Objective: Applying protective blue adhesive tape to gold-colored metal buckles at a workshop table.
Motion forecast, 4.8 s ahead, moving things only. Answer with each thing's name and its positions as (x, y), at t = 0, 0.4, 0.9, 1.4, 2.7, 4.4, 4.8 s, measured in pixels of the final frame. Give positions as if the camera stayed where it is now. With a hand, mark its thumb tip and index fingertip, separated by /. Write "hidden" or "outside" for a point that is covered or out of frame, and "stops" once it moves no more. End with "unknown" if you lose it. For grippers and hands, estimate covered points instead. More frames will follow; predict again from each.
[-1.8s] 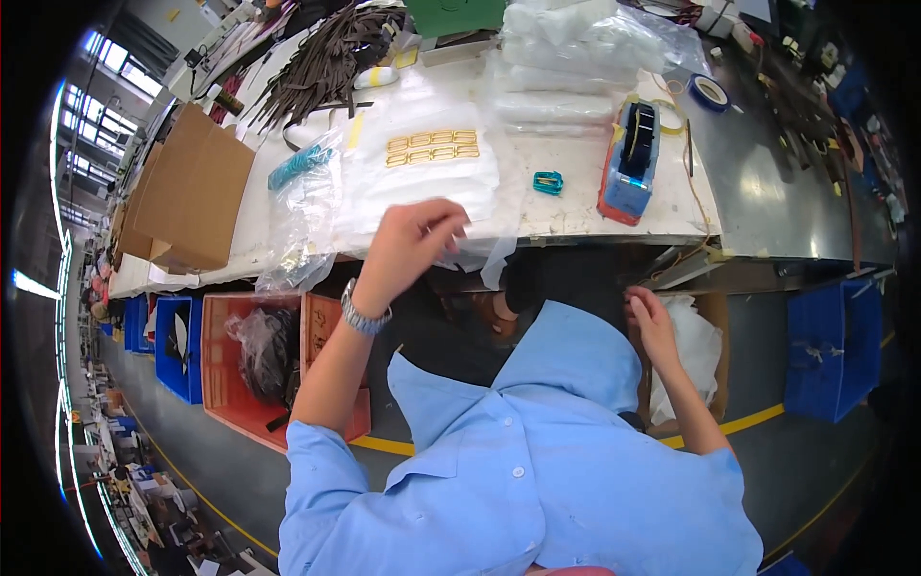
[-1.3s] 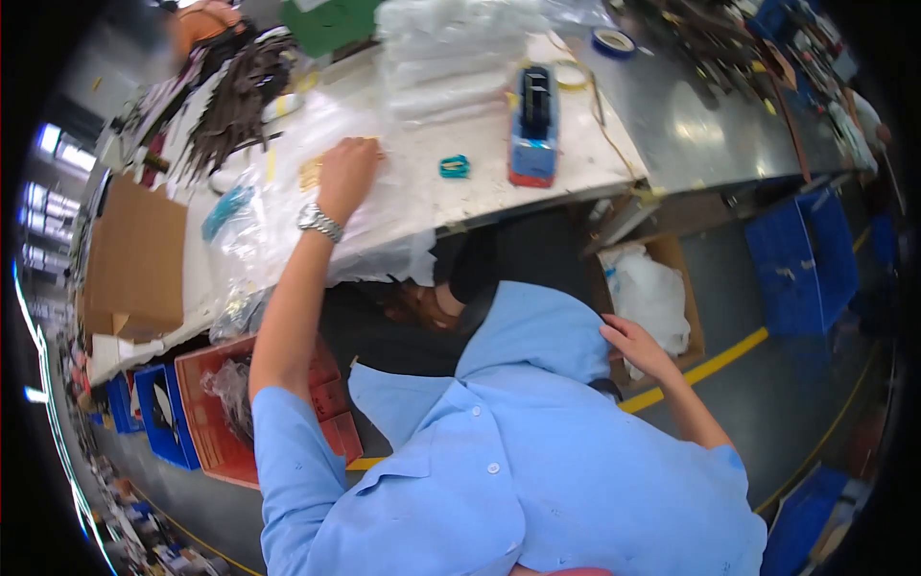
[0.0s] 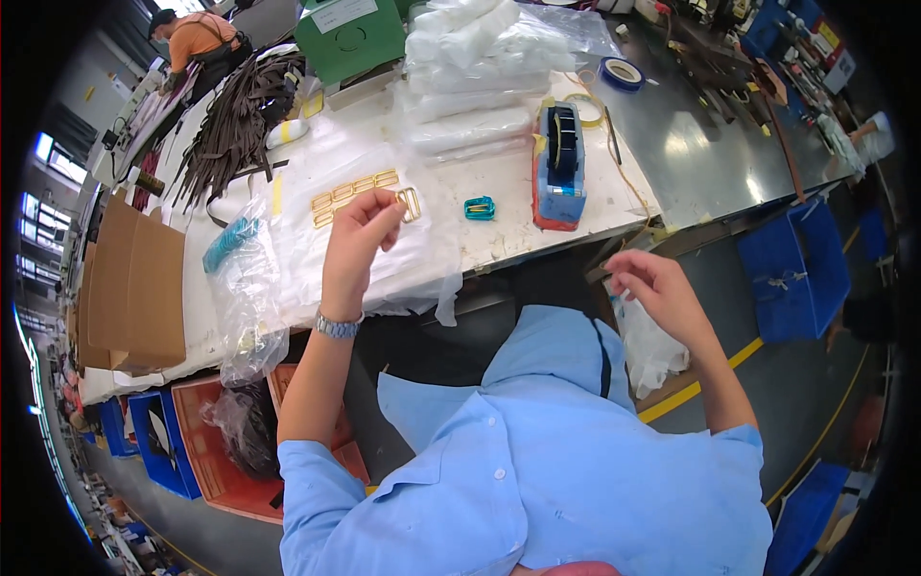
gold metal buckle: (409, 204) (493, 241) (500, 267) (510, 319) (526, 318) (509, 324) (500, 323)
left hand: (400, 205)/(401, 208) (483, 240)/(486, 242) (487, 269)/(491, 266) (503, 317)/(504, 317) (516, 315)/(518, 317) (505, 324)/(504, 325) (497, 325)/(496, 325)
right hand: (620, 281)/(608, 274) (582, 188)/(571, 194) (600, 289)/(578, 296) (610, 273)/(593, 284) (563, 296)/(581, 276) (566, 295)/(588, 278) (590, 304)/(584, 304)

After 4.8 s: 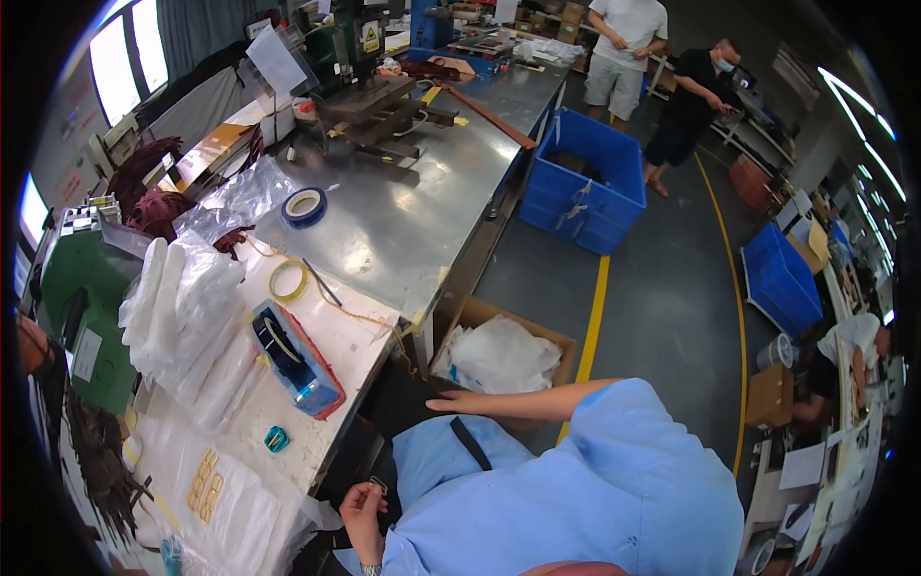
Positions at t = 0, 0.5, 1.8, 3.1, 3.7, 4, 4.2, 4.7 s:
gold metal buckle: (377, 485) (386, 480) (418, 448) (287, 473) stops
left hand: (377, 488)/(377, 488) (384, 481)/(385, 482) (416, 450)/(416, 452) (334, 497)/(324, 491) (436, 526)/(430, 519) (430, 526)/(423, 522) (423, 532)/(418, 532) (423, 513)/(428, 500)
right hand: (429, 406)/(432, 402) (527, 469)/(525, 470) (587, 430)/(579, 426) (545, 447)/(538, 445) (496, 450)/(483, 443) (481, 460)/(475, 456) (472, 463)/(470, 459) (507, 453)/(497, 447)

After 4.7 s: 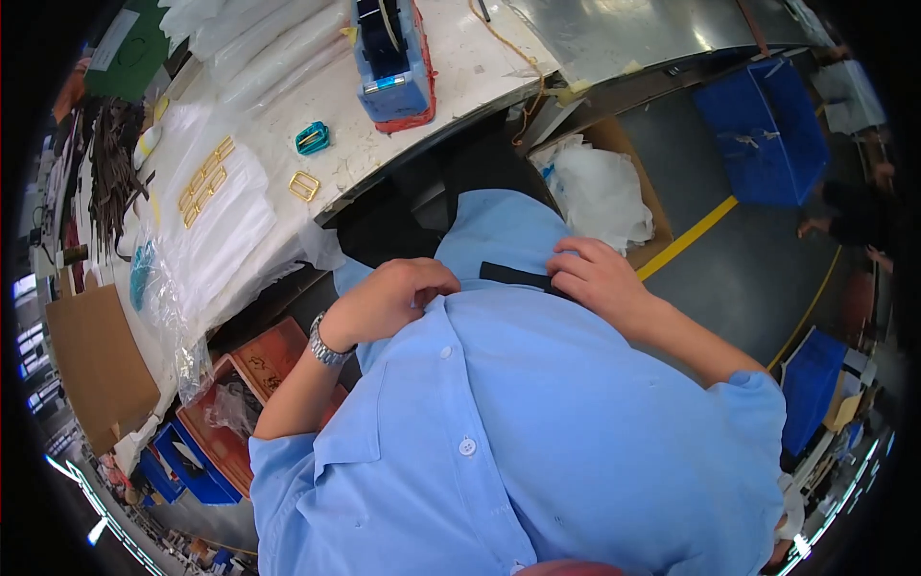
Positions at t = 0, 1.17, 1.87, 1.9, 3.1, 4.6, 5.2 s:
left hand: (435, 305)/(450, 293) (549, 302)/(541, 290) (563, 309)/(546, 301) (565, 308)/(546, 300) (563, 292)/(550, 288) (541, 319)/(545, 291) (543, 320)/(547, 296)
right hand: (564, 297)/(560, 284) (568, 262)/(568, 259) (580, 300)/(585, 289) (582, 294)/(587, 284) (562, 303)/(568, 307) (577, 288)/(572, 303) (568, 298)/(563, 294)

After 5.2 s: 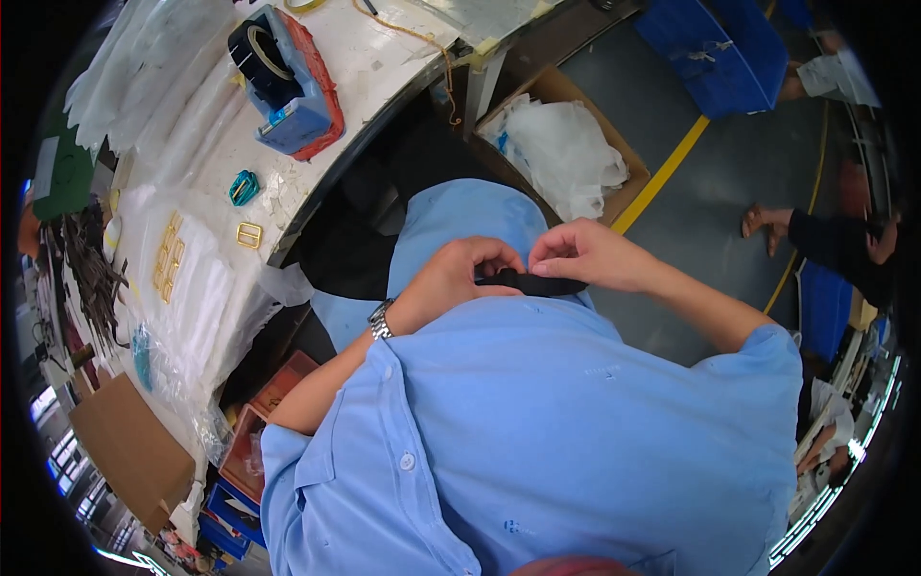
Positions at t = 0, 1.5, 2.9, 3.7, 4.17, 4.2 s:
left hand: (518, 300)/(516, 274) (502, 282)/(500, 273) (486, 265)/(487, 261) (403, 326)/(415, 296) (418, 309)/(424, 287) (417, 314)/(422, 292)
right hand: (539, 270)/(535, 267) (514, 278)/(514, 283) (529, 264)/(531, 262) (536, 282)/(513, 273) (534, 281)/(520, 267) (540, 283)/(527, 268)

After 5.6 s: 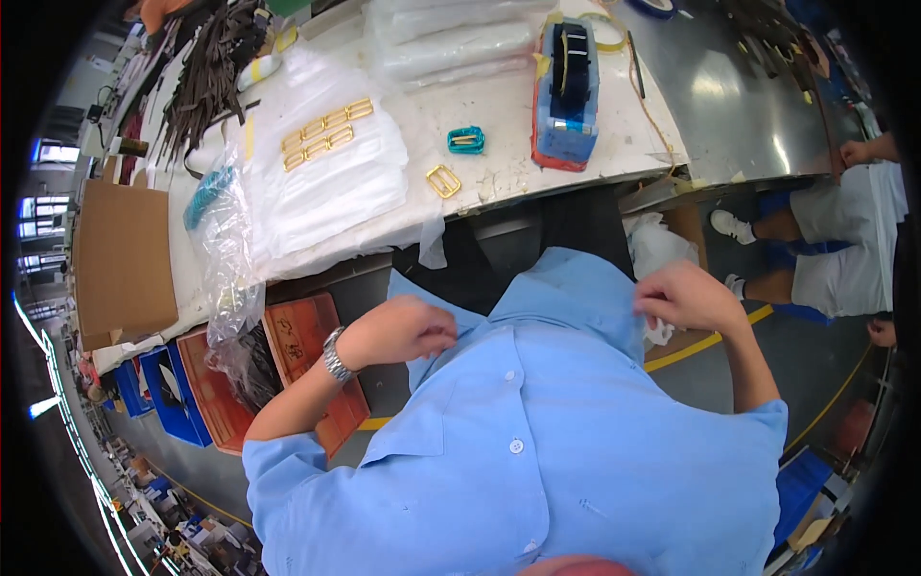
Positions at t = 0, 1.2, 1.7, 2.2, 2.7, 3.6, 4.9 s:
gold metal buckle: (443, 181) (443, 181) (458, 180) (459, 177) (448, 164) (498, 195) (536, 223)
left hand: (450, 345)/(447, 346) (499, 266)/(497, 260) (439, 195)/(449, 180) (438, 199)/(451, 184) (434, 175)/(437, 163) (486, 192)/(489, 194) (534, 229)/(533, 231)
right hand: (641, 317)/(645, 322) (567, 265)/(563, 261) (547, 230)/(538, 229) (598, 219)/(571, 220) (588, 241)/(625, 217) (610, 261)/(626, 234) (597, 116)/(605, 126)

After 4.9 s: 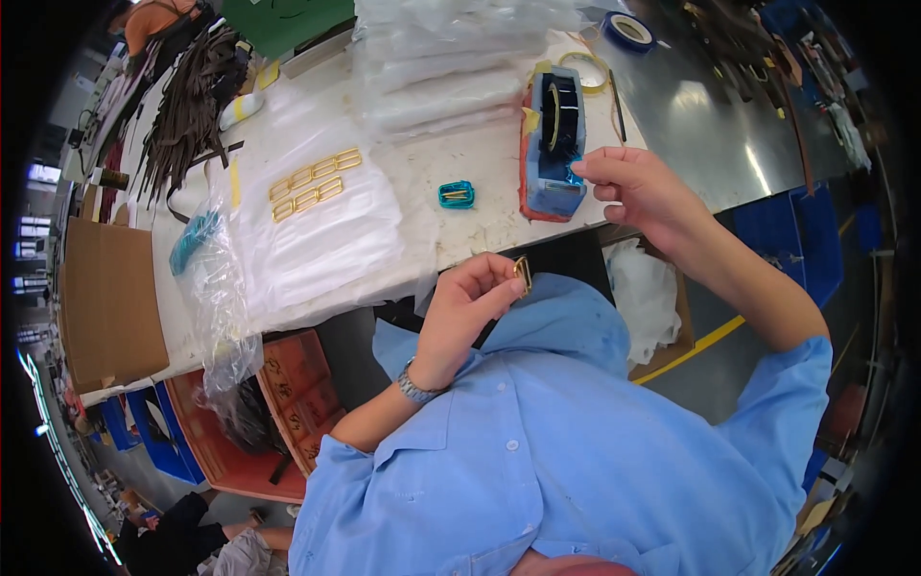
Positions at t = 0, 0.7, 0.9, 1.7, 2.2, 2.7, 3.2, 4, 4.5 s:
gold metal buckle: (522, 275) (539, 240) (542, 242) (539, 240) (537, 238) (543, 241) (551, 238) (547, 228) (547, 224)
strip of blue adhesive tape: (573, 174) (551, 222) (550, 222) (546, 220) (548, 209) (548, 201) (554, 199) stops
left hand: (522, 282)/(520, 282) (537, 246)/(534, 246) (544, 246)/(538, 247) (541, 232)/(538, 237) (546, 229)/(541, 234) (533, 228)/(549, 231) (539, 229)/(554, 234) (538, 228)/(549, 228) (537, 223)/(549, 221)
right hand: (576, 169)/(584, 178) (555, 253)/(544, 241) (554, 257)/(542, 239) (562, 247)/(540, 248) (552, 248)/(528, 250) (561, 252)/(538, 256) (570, 252)/(546, 254) (578, 226)/(554, 227) (562, 212)/(531, 214)

